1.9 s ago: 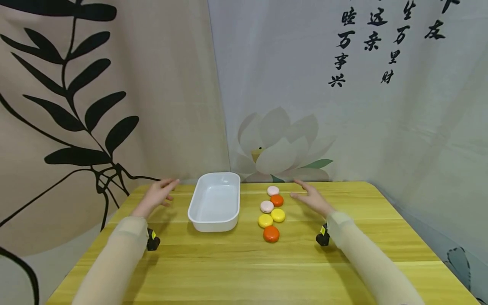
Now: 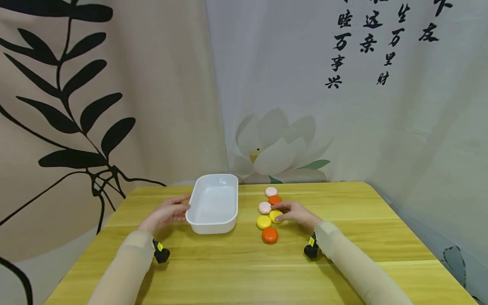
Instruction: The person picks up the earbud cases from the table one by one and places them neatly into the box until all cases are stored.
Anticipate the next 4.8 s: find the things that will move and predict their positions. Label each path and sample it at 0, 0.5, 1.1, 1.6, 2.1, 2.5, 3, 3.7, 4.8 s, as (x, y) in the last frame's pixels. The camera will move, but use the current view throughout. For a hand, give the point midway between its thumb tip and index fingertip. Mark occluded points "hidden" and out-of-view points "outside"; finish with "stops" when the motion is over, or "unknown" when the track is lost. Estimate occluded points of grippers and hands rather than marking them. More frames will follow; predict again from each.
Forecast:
yellow earbud case: (276, 216) (276, 216) (276, 216) (276, 216) (276, 216) (277, 213) (275, 205) (268, 197) (257, 189)
right hand: (269, 213) (268, 216) (268, 217) (268, 217) (268, 216) (269, 213) (267, 205) (260, 197) (250, 190)

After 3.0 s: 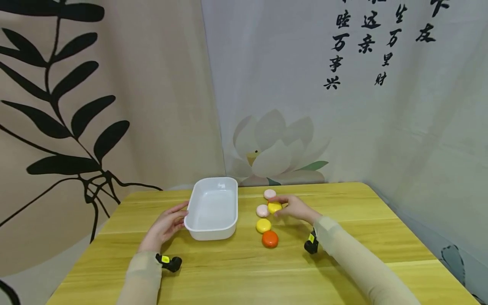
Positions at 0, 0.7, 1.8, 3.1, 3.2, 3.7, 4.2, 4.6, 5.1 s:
yellow earbud case: (274, 208) (267, 199) (256, 191) (246, 182) (246, 181) (241, 179) (236, 177) (234, 175) (228, 176)
right hand: (267, 207) (260, 199) (249, 192) (239, 183) (239, 182) (234, 180) (229, 178) (226, 177) (221, 177)

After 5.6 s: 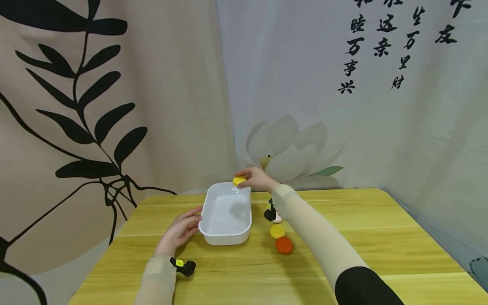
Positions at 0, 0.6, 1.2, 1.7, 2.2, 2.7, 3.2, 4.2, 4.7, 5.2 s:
yellow earbud case: (239, 180) (237, 180) (234, 179) (230, 181) (228, 185) (227, 189) (226, 197) (224, 200) stops
right hand: (232, 181) (229, 180) (227, 180) (223, 181) (221, 186) (222, 190) (220, 196) (221, 197) (218, 194) (227, 178)

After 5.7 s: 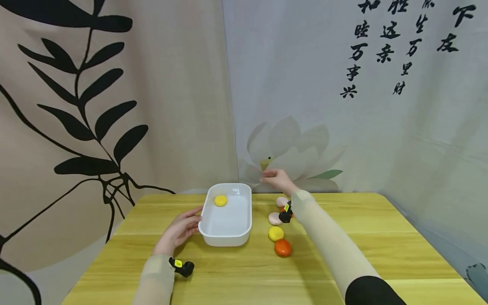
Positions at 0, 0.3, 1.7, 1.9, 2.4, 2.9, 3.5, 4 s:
right hand: (257, 176) (266, 181) (274, 198) (275, 199) (274, 200) (274, 201) (276, 196) (277, 195)

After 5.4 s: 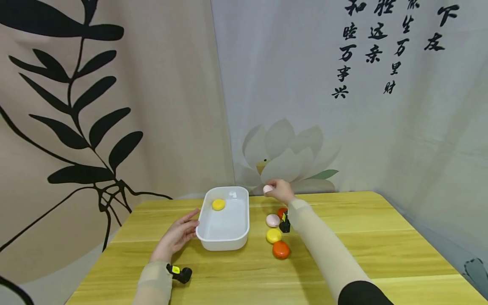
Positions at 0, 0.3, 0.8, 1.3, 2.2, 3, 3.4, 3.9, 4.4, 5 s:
pink earbud case: (268, 189) (268, 186) (265, 184) (261, 179) (251, 177) (245, 177) (242, 177) (238, 177) (235, 180) (231, 183)
right hand: (261, 189) (262, 188) (258, 184) (254, 180) (245, 177) (238, 177) (235, 177) (230, 179) (228, 180) (225, 183)

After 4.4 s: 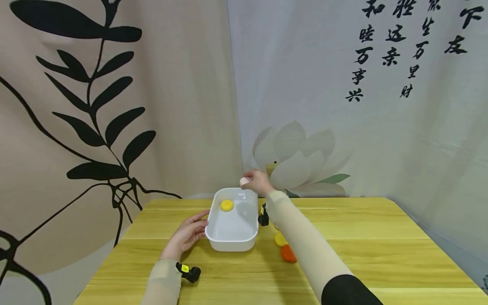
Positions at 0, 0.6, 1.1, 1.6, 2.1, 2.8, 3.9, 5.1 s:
pink earbud case: (245, 181) (241, 184) (239, 186) (238, 190) (238, 191) (237, 195) (239, 206) (240, 206)
right hand: (238, 181) (235, 184) (233, 187) (231, 190) (232, 191) (230, 195) (233, 200) (235, 190)

